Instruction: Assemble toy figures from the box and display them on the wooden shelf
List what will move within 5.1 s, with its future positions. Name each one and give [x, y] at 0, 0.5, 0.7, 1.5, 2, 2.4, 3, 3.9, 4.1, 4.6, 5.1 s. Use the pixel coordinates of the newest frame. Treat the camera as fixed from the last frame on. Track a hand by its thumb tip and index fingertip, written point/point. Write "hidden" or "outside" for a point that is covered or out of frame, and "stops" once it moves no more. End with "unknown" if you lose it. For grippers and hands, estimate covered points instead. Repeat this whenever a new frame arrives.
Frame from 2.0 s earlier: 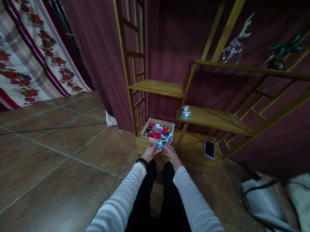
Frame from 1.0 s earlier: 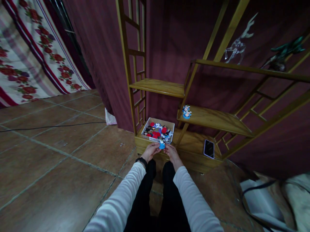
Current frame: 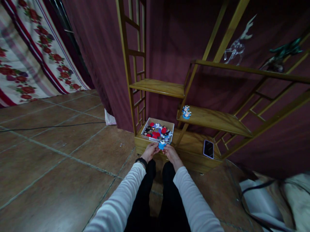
left hand: [159, 144]/[159, 145] [159, 145]/[158, 145] [160, 146]/[158, 145] [161, 145]/[160, 145] [161, 145]/[159, 144] [162, 147]/[160, 144] [164, 149]/[162, 145] [165, 150]/[163, 146] [164, 149]/[163, 145] [164, 145]/[162, 146] [163, 144]/[161, 147]

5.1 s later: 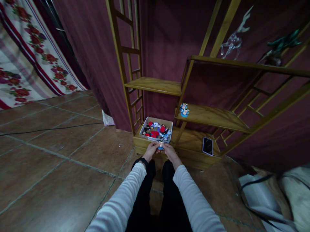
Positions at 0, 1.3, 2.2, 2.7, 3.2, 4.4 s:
small white toy figure with blue base: [161, 146] [161, 144] [162, 144] [161, 142] [162, 140] [162, 142]

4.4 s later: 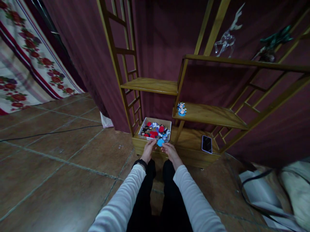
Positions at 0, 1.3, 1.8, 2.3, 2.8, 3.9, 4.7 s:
left hand: [157, 141]/[157, 140] [159, 141]/[160, 146] [159, 143]/[160, 145] [159, 146]/[160, 146] [160, 145]/[159, 148] [163, 147]/[163, 143] [161, 147]/[165, 142]

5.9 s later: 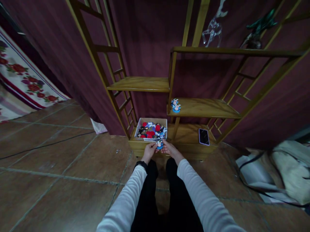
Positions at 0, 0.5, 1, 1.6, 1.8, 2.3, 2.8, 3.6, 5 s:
right hand: [163, 140]/[160, 145] [160, 144]/[160, 143] [160, 146]/[161, 144] [159, 146]/[159, 145] [159, 146]/[159, 145] [159, 144]/[159, 145] [160, 143]/[162, 144] [164, 145]/[164, 146] [164, 144]/[164, 145]

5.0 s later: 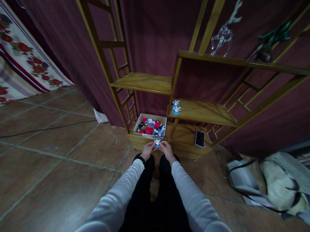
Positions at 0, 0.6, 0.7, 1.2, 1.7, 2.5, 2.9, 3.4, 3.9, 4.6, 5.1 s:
left hand: [157, 143]/[157, 145] [157, 143]/[156, 143] [157, 143]/[156, 143] [157, 143]/[156, 142] [155, 144]/[155, 142] [157, 146]/[157, 144] [156, 144]/[157, 144] [158, 146]/[157, 144] [157, 146]/[157, 143] [159, 147]/[159, 141] [158, 150]/[160, 140]

